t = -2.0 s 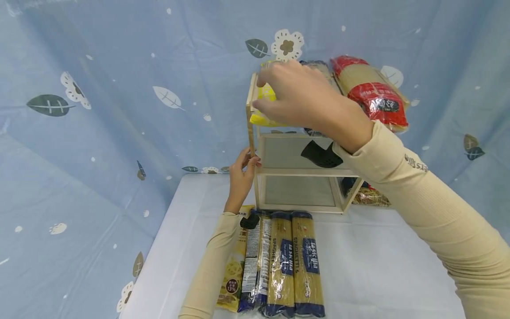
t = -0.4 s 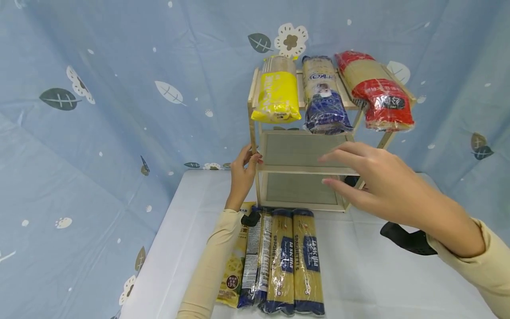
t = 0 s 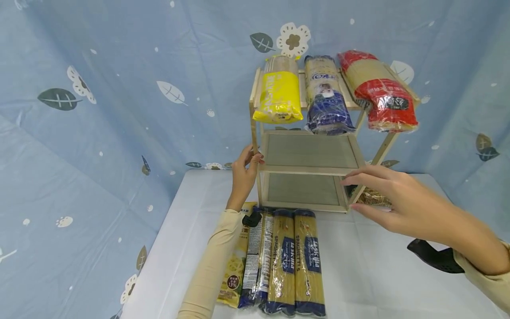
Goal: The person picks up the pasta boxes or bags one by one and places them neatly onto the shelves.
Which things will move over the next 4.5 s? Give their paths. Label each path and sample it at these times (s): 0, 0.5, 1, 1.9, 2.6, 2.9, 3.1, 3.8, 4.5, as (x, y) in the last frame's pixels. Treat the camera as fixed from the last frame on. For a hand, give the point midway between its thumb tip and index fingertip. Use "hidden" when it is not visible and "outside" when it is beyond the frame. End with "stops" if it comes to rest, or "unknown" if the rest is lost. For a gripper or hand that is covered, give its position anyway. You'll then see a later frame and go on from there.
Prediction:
dark blue Agnesi pasta bag: (375, 195) (375, 195) (375, 195) (374, 190) (374, 194) (374, 195) (377, 198) (378, 216) (381, 239)
right hand: (346, 198) (375, 208) (388, 197) (380, 196) (382, 197) (382, 202) (383, 206) (379, 222) (379, 240)

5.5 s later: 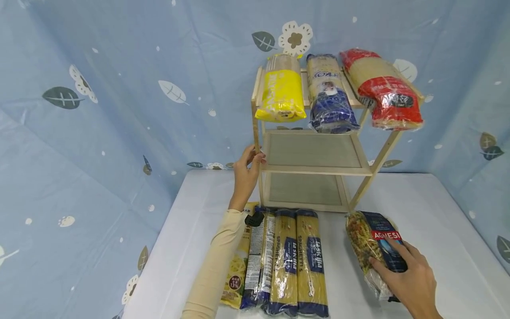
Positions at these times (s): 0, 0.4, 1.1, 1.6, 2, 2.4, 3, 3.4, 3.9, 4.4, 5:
dark blue Agnesi pasta bag: (378, 250) (378, 240) (368, 213) (355, 190) (345, 169) (338, 153) (333, 148) stops
right hand: (382, 252) (382, 241) (374, 215) (359, 190) (347, 163) (339, 140) (337, 133) (340, 134) (338, 141) stops

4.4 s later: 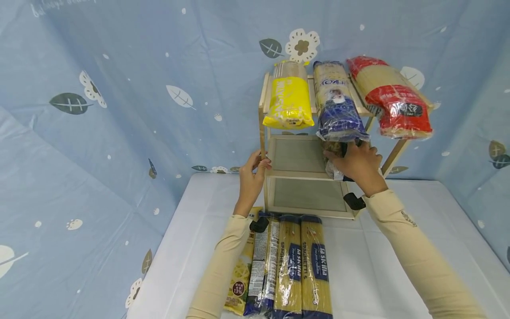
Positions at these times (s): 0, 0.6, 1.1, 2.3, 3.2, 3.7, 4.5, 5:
dark blue Agnesi pasta bag: (338, 154) (340, 154) (345, 156) (352, 159) stops
right hand: (341, 145) (341, 147) (345, 159) (342, 202) (327, 245) (314, 262) (300, 282) (302, 284)

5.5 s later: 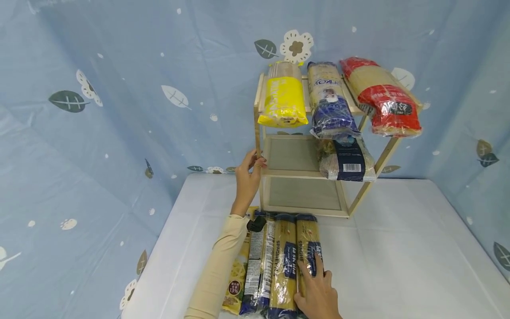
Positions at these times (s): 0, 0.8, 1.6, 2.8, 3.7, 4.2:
La Sicilia spaghetti pack with navy ends: (310, 266) (314, 266) (319, 259) (319, 233) (311, 189) (303, 167)
right hand: (298, 280) (307, 278) (318, 274) (322, 250) (311, 198) (297, 171)

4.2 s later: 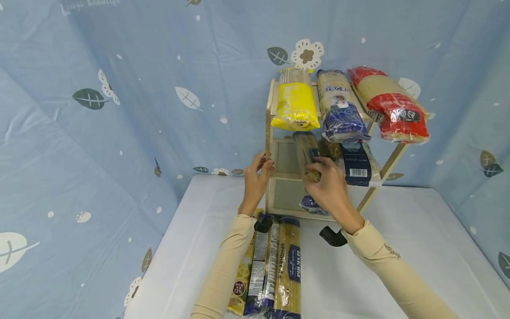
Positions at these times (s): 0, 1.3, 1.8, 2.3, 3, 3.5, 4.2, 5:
La Sicilia spaghetti pack with navy ends: (311, 170) (299, 158) stops
left hand: (271, 156) (270, 156) (268, 159) (266, 173) (282, 233) (296, 270) (310, 283) (297, 273)
right hand: (305, 173) (287, 160) (310, 159) (381, 149) (402, 142) stops

